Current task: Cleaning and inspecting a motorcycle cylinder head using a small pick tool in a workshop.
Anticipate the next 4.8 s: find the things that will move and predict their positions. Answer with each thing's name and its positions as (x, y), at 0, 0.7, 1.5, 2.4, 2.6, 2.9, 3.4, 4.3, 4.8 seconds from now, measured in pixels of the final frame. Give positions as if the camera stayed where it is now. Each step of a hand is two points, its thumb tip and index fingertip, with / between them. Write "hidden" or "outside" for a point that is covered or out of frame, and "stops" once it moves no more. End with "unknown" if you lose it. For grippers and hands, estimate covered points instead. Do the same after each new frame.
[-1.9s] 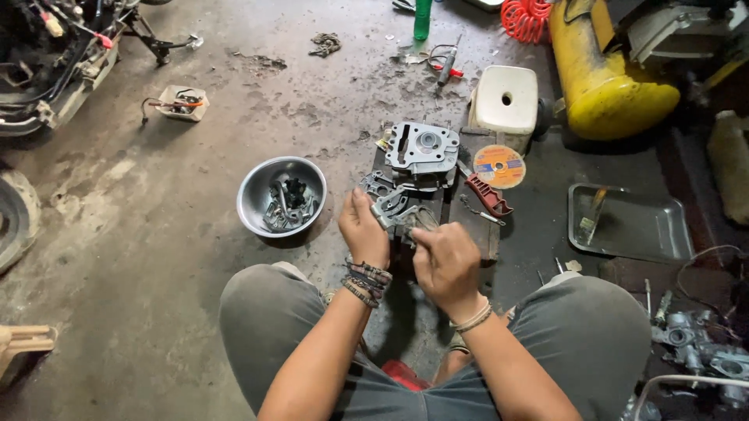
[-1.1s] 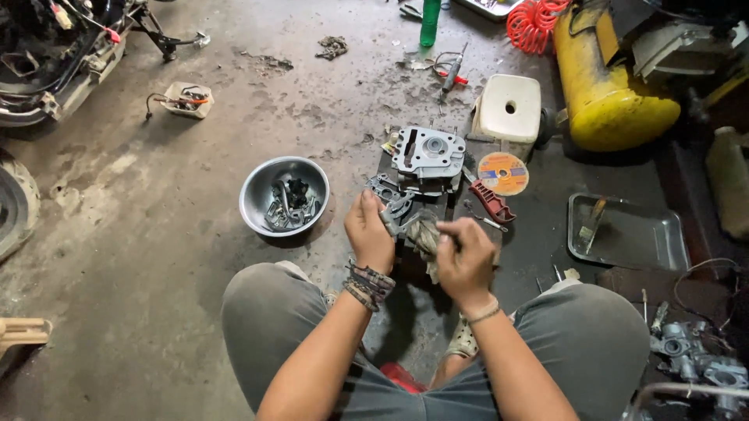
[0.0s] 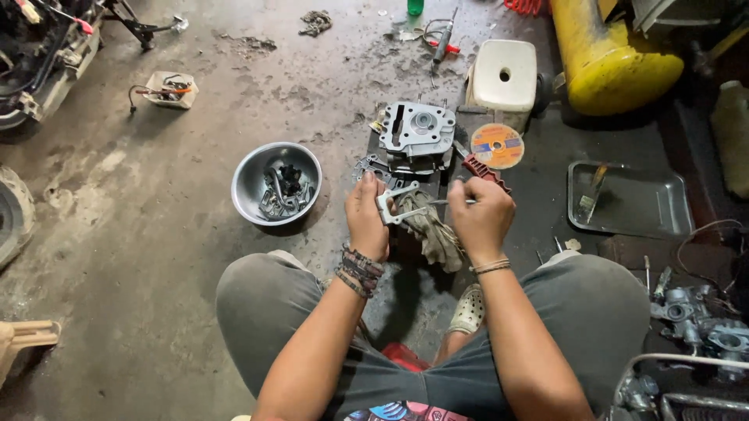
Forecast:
forked silver metal bracket: (392, 205) (389, 208) (395, 216) (400, 207) (376, 209) (393, 214) (384, 216) (383, 217) (393, 212)
left hand: (368, 171)/(381, 200) (365, 172)/(381, 203) (370, 173)/(380, 207) (376, 174)/(389, 204) (343, 170)/(360, 199) (359, 174)/(374, 203) (350, 173)/(374, 205) (346, 175)/(370, 207) (356, 177)/(377, 204)
right hand: (457, 183)/(461, 202) (449, 181)/(460, 208) (448, 179)/(454, 204) (447, 182)/(452, 209) (453, 179)/(461, 205) (445, 184)/(450, 214) (453, 176)/(458, 204) (456, 177)/(459, 206) (454, 182)/(460, 217)

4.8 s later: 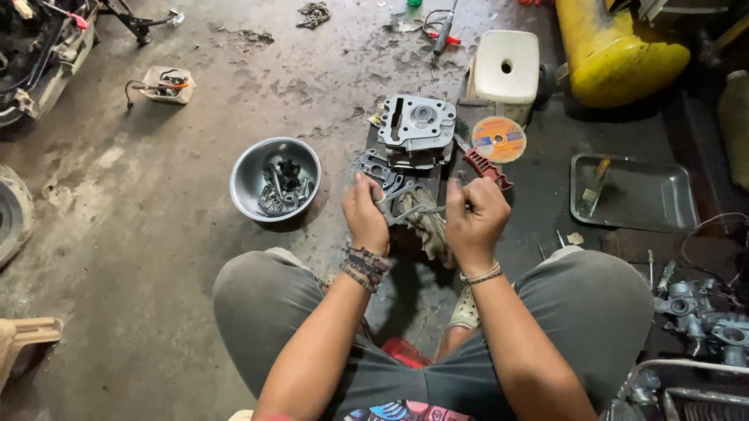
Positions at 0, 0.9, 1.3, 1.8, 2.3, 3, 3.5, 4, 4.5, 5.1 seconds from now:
forked silver metal bracket: (393, 208) (386, 199) (388, 133) (396, 126) (394, 128) (396, 128) (404, 138) (397, 142) (401, 143) (405, 145)
small thin metal pick tool: (442, 209) (443, 195) (455, 137) (454, 122) (449, 131) (478, 130) (451, 146) (451, 141) (462, 139) (443, 154)
left hand: (355, 172)/(377, 200) (353, 165)/(374, 196) (355, 85)/(374, 121) (373, 73)/(390, 108) (354, 78)/(376, 114) (357, 88)/(374, 120) (372, 96)/(389, 133) (364, 99)/(389, 129) (367, 99)/(391, 136) (369, 99)/(393, 136)
right hand: (455, 178)/(460, 214) (454, 171)/(462, 197) (465, 113)/(476, 146) (468, 93)/(469, 133) (464, 97)/(472, 144) (495, 107)/(498, 141) (463, 119)/(474, 157) (465, 118)/(476, 150) (482, 116)/(487, 153) (452, 125)/(464, 159)

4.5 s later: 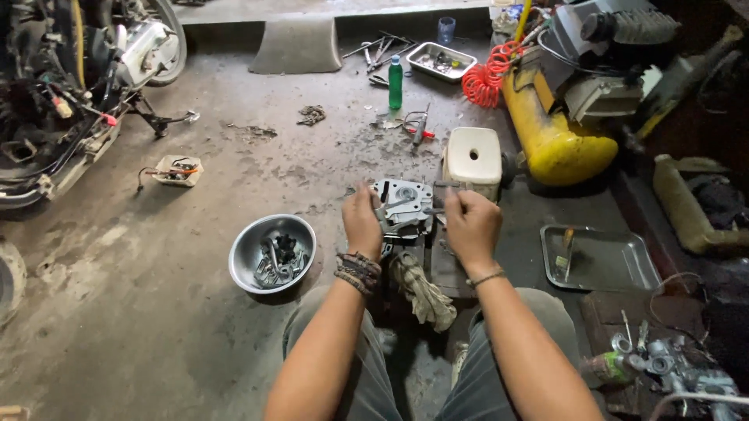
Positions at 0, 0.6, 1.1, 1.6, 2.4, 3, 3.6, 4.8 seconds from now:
forked silver metal bracket: (389, 215) (392, 217) (391, 223) (388, 220) (388, 225) (384, 218) (382, 203) (410, 198)
small thin metal pick tool: (438, 212) (423, 223) (423, 223) (439, 209) (443, 211) (454, 213) (466, 184) (427, 194)
left hand: (361, 182)/(380, 210) (362, 182)/(382, 210) (364, 182)/(380, 212) (361, 183)/(377, 212) (365, 184)/(381, 217) (356, 182)/(379, 207) (377, 202)/(380, 196) (411, 213)/(414, 192)
right hand: (451, 194)/(458, 222) (428, 201)/(440, 227) (425, 201)/(441, 222) (452, 189)/(457, 222) (455, 190)/(466, 221) (469, 190)/(460, 222) (478, 197)/(468, 194) (435, 209)/(431, 194)

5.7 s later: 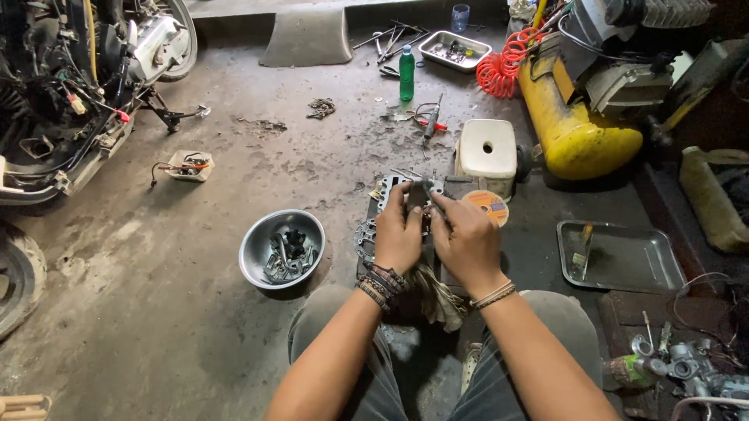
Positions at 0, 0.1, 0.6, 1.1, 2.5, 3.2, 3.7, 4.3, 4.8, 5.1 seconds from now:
forked silver metal bracket: (415, 193) (416, 193) (422, 191) (420, 189) (411, 186) (411, 188) (422, 190) (384, 182) (422, 199) (410, 200)
small thin metal pick tool: (433, 200) (436, 203) (445, 199) (443, 194) (444, 192) (434, 205) (440, 196) (440, 207) (449, 193) (454, 202)
left hand: (414, 210)/(416, 186) (416, 211)/(418, 189) (419, 211)/(421, 188) (418, 207)/(421, 185) (408, 205)/(410, 183) (408, 207)/(408, 186) (417, 214)/(422, 193) (382, 199)/(385, 184) (424, 218)/(427, 209) (420, 215)/(420, 201)
right hand: (435, 211)/(431, 197) (436, 210)/(432, 196) (444, 204)/(439, 189) (444, 202)/(439, 191) (453, 201)/(445, 195) (439, 209)/(432, 210) (442, 202)/(439, 196) (441, 212)/(439, 211) (456, 200)/(452, 198) (461, 201)/(454, 201)

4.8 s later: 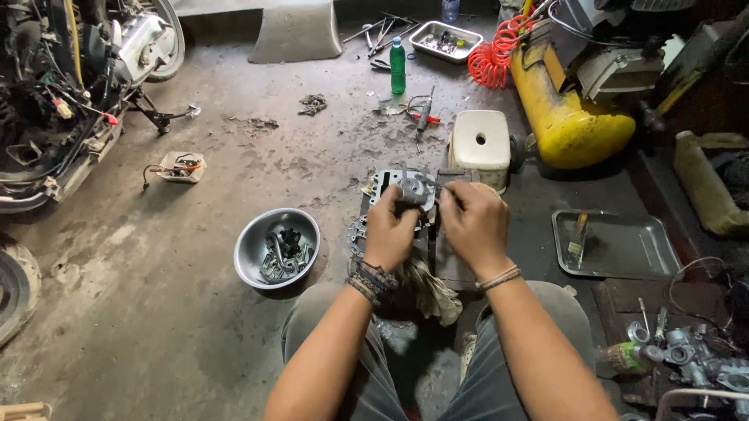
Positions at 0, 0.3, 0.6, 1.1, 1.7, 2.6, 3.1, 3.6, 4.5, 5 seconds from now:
forked silver metal bracket: (412, 193) (400, 194) (394, 195) (405, 199) (407, 200) (405, 199) (411, 208) (425, 232) (389, 225) (403, 230)
small thin metal pick tool: (439, 186) (445, 195) (443, 182) (425, 208) (452, 175) (432, 196) (453, 187) (447, 212) (437, 232) (443, 228)
left hand: (415, 212)/(418, 203) (410, 209)/(410, 195) (404, 211)/(398, 198) (413, 215)/(408, 206) (420, 216)/(412, 209) (422, 210)/(407, 206) (412, 224)/(413, 197) (419, 225)/(442, 222) (379, 208)/(396, 202) (394, 219)/(411, 209)
right hand: (446, 192)/(443, 191) (452, 193)/(445, 194) (454, 187)/(447, 187) (434, 206)/(425, 204) (467, 183)/(459, 181) (443, 200)/(435, 198) (470, 191)/(455, 206) (459, 203)/(453, 218) (442, 212)/(462, 231) (448, 208)/(462, 230)

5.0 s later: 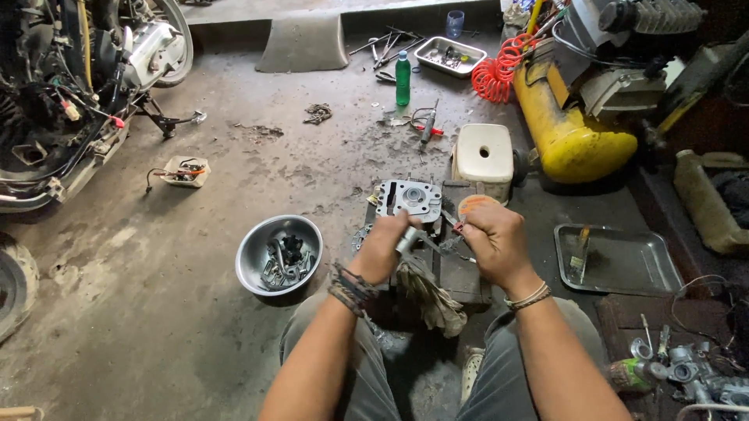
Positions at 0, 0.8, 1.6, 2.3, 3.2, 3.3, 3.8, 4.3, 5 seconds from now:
forked silver metal bracket: (411, 241) (422, 249) (429, 226) (438, 246) (392, 207) (397, 209) (398, 213) stops
small thin metal pick tool: (452, 240) (447, 242) (451, 220) (480, 205) (420, 218) (418, 221) (413, 220) stops
left hand: (402, 230)/(419, 220) (401, 218)/(438, 231) (428, 231)/(425, 211) (440, 222)/(451, 250) (377, 197)/(403, 188) (382, 198)/(405, 194) (383, 200)/(414, 195) (383, 200)/(411, 196) (375, 202)/(404, 199)
right hand: (458, 221)/(471, 242) (456, 229)/(468, 248) (451, 224)/(460, 222) (456, 219)/(473, 222) (431, 231)/(424, 212) (425, 233)/(419, 217) (423, 234)/(413, 223) stops

